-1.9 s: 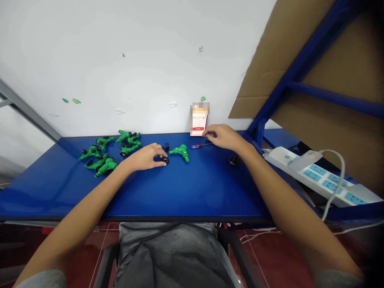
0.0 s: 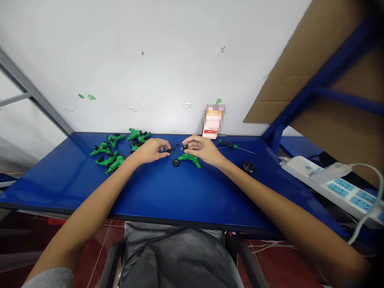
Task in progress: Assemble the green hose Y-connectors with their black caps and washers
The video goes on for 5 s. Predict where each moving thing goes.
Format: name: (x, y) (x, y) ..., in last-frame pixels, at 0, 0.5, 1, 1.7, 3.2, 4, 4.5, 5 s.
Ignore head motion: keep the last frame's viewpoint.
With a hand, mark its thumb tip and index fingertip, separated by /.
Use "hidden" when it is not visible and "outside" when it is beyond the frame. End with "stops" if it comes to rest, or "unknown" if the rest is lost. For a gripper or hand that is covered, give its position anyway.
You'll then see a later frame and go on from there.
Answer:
small black valve cap: (185, 147) (180, 149) (188, 145) (227, 131) (197, 148) stops
green Y-connector with black caps: (136, 147) (136, 147) (143, 147) (143, 147) (143, 147) (129, 149) (122, 153) (122, 153)
left hand: (169, 154)/(170, 152) (141, 137)/(141, 139) (149, 142)/(147, 145) (174, 158)/(174, 155) (180, 163)/(179, 158) (132, 152)/(132, 142) (121, 141)/(121, 142) (114, 140)/(119, 137)
right hand: (183, 153)/(183, 145) (181, 153)/(177, 150) (187, 147)/(185, 143) (226, 136)/(224, 129) (235, 146)/(232, 142) (233, 146)/(231, 143) stops

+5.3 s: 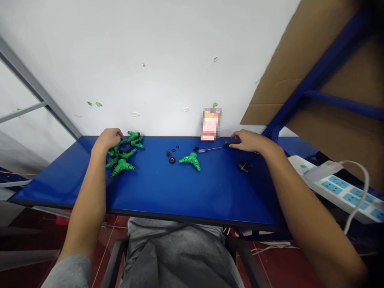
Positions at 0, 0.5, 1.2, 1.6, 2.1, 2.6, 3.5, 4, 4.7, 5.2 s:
black threaded collar: (172, 160) (172, 160) (172, 160) (172, 157) (176, 147) (178, 151) stops
left hand: (119, 139)/(124, 138) (164, 155)/(170, 151) (169, 158)/(173, 155) (175, 161)/(176, 157) (177, 153)/(178, 146) (179, 156)/(180, 149) (185, 157)/(186, 151) (182, 148)/(179, 149) (183, 158)/(183, 147) (184, 153)/(182, 151)
right hand: (228, 145)/(228, 140) (190, 165)/(186, 158) (195, 165)/(189, 152) (193, 164)/(193, 157) (187, 160)/(186, 154) (185, 160)/(186, 153) (189, 148)/(190, 139) (188, 149)/(189, 140) (188, 149)/(190, 139) (186, 152)/(189, 141)

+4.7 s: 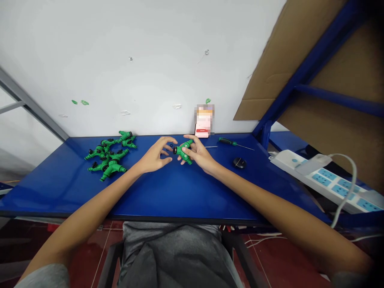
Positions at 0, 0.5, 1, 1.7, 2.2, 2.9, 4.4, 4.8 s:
green hose Y-connector: (184, 151) (183, 151) (185, 151) (179, 161) (179, 160) (181, 158) (181, 145) (181, 143)
left hand: (177, 157)/(176, 145) (177, 152)/(175, 150) (174, 156)/(179, 151) (175, 155)/(175, 151) (174, 163)/(172, 159) (178, 165)/(176, 161) (169, 144)/(168, 143) (170, 143)/(167, 144)
right hand: (181, 148)/(184, 137) (179, 151)/(182, 139) (178, 150)/(181, 140) (173, 169)/(175, 157) (176, 167)/(176, 159) (180, 159)/(182, 154) (180, 150)/(179, 144) (180, 148)/(180, 142)

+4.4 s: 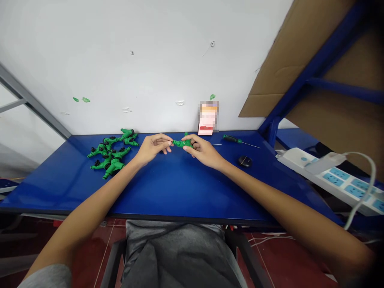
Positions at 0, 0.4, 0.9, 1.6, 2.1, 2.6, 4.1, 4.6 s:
black rubber O-ring: (172, 143) (172, 141) (172, 143) (174, 142) (174, 143) (174, 144) (175, 149) (189, 154)
left hand: (172, 142)/(171, 141) (174, 141)/(170, 142) (173, 142)/(173, 141) (175, 144)/(175, 138) (177, 148)/(174, 142) (176, 148)/(175, 143) (179, 155)/(177, 150) (172, 143)/(176, 143)
right hand: (183, 148)/(182, 142) (184, 146)/(183, 140) (184, 149)/(183, 141) (184, 147)/(184, 140) (184, 149)/(182, 142) (184, 148)/(183, 141) (184, 145)/(186, 140) (191, 142)/(189, 138)

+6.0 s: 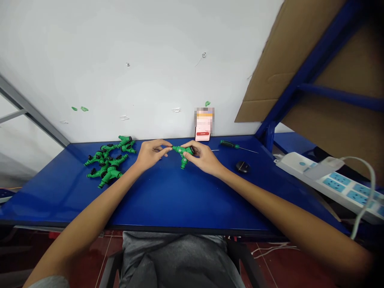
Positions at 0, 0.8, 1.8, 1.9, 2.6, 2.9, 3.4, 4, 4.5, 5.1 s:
green hose Y-connector: (184, 153) (184, 151) (182, 148) (182, 149) (183, 147) (182, 148) (181, 149) (177, 166) stops
black threaded collar: (194, 150) (194, 149) (190, 150) (190, 151) (190, 151) (190, 151) (189, 151) (183, 162) stops
black rubber O-ring: (183, 167) (182, 166) hidden hidden hidden hidden hidden (172, 181) (181, 181) (181, 181)
black rubber O-ring: (172, 148) (173, 146) (172, 146) (172, 147) (172, 148) (172, 149) (171, 147) (168, 158) (167, 168) (167, 168)
left hand: (173, 148)/(171, 148) (171, 150)/(174, 147) (174, 148)/(174, 140) (174, 150)/(174, 141) (175, 152)/(174, 146) (175, 153)/(171, 150) (174, 153)/(173, 141) (176, 163)/(173, 161) (167, 154)/(166, 154) (172, 157)/(173, 156)
right hand: (183, 154)/(181, 150) (183, 151)/(181, 147) (186, 152)/(180, 147) (186, 151)/(180, 147) (189, 150)/(181, 149) (188, 152)/(180, 151) (186, 152)/(180, 148) (178, 164)/(177, 164) (198, 148)/(194, 148) (185, 150)/(184, 147)

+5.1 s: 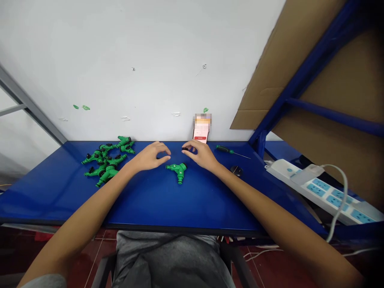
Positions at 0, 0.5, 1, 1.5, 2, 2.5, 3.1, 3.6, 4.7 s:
green hose Y-connector: (179, 170) (179, 170) (179, 170) (179, 170) (179, 170) (179, 170) (179, 170) (177, 167) (189, 154)
small black valve cap: (184, 150) (181, 152) (182, 155) (187, 157) (183, 155) (180, 158) (172, 156) (170, 162) (181, 156)
black rubber O-ring: (180, 182) (180, 182) (180, 182) (180, 182) (180, 182) (180, 182) (180, 182) (169, 173) hidden
left hand: (170, 159)/(171, 157) (182, 175)/(178, 166) (154, 154)/(159, 154) (154, 160)/(158, 158) (164, 158)/(166, 155) (180, 161)/(182, 159) (173, 157)/(173, 158) (169, 163)/(170, 164) (183, 157)/(180, 157)
right hand: (183, 152)/(183, 150) (181, 154)/(178, 151) (181, 156)/(184, 152) (186, 160)/(181, 158) (182, 158)/(181, 151) (181, 162)/(174, 146) (180, 166)/(175, 153) (180, 173)/(171, 164) (181, 149)/(180, 145)

